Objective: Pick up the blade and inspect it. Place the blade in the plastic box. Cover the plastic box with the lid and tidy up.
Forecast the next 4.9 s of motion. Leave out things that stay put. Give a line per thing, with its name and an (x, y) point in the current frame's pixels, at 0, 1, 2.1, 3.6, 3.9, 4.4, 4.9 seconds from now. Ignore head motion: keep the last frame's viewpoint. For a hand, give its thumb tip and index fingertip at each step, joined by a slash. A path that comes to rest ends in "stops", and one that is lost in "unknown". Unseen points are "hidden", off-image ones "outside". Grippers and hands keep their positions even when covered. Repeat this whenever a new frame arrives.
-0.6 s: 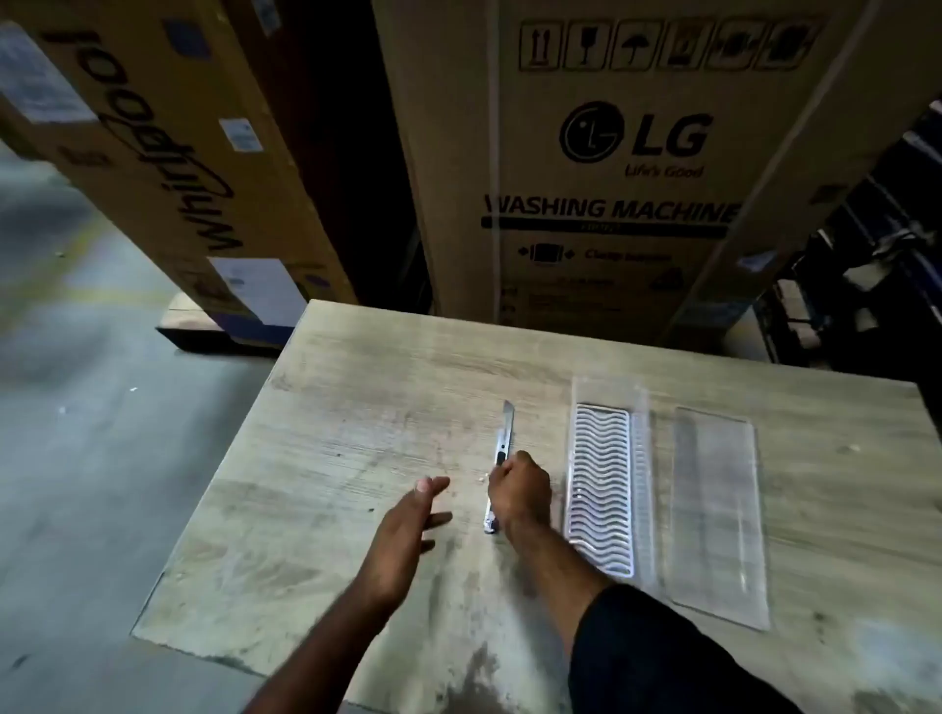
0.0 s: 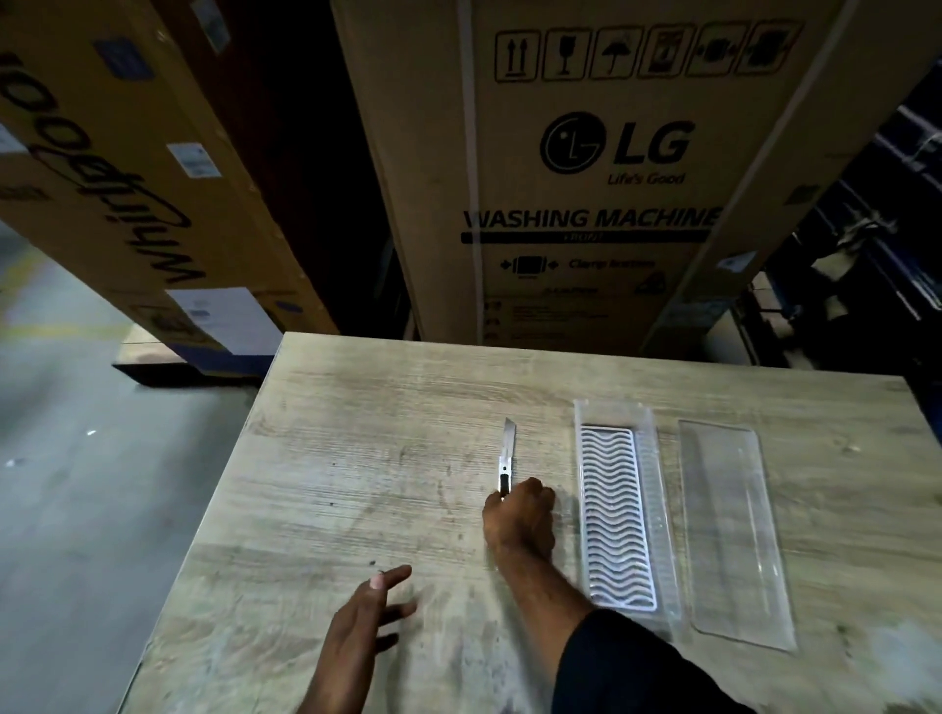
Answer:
metal utility knife: (505, 483) (633, 462) (697, 481) (663, 529) (650, 525) (603, 499) (608, 502)
left hand: (379, 569)/(411, 567) (636, 557)/(652, 569) (727, 616)/(714, 549) (682, 639)/(669, 591) (670, 630)/(648, 580) (527, 632)/(521, 608) (531, 611)/(527, 588)
right hand: (497, 493)/(520, 495) (652, 463)/(632, 474) (724, 480)/(702, 461) (659, 545)/(676, 540) (650, 542)/(665, 549) (604, 511)/(612, 497) (610, 512)/(618, 499)

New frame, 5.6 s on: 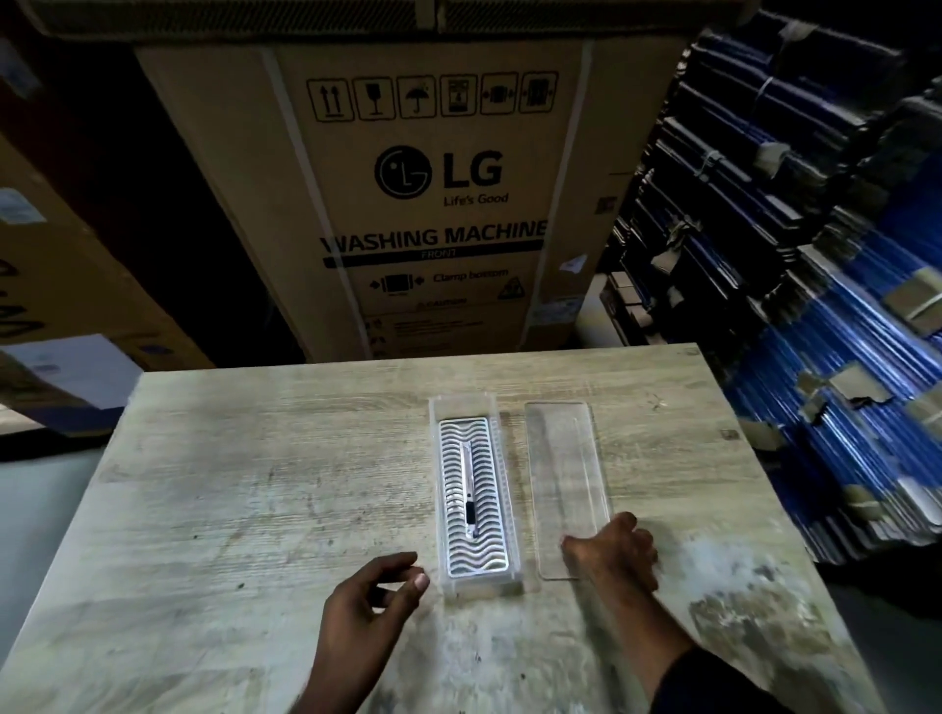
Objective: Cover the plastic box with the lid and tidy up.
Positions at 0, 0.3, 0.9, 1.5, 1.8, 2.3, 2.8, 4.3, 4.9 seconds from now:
clear plastic lid: (568, 484) (562, 471) (498, 445) (475, 481) (471, 483) stops
left hand: (422, 582)/(419, 563) (458, 551)/(463, 546) (511, 482)/(508, 495) (448, 497)/(435, 487) (446, 507)/(437, 502) (451, 524)/(437, 535) (465, 577)/(436, 579) (453, 484)/(475, 388) (444, 492)/(477, 397)
right hand: (556, 543)/(614, 533) (576, 527)/(592, 520) (504, 544)/(519, 504) (509, 500)/(513, 470) (498, 499)/(508, 489) (496, 461)/(507, 473) (475, 386)/(484, 397) (516, 580)/(476, 501) (454, 586)/(437, 511)

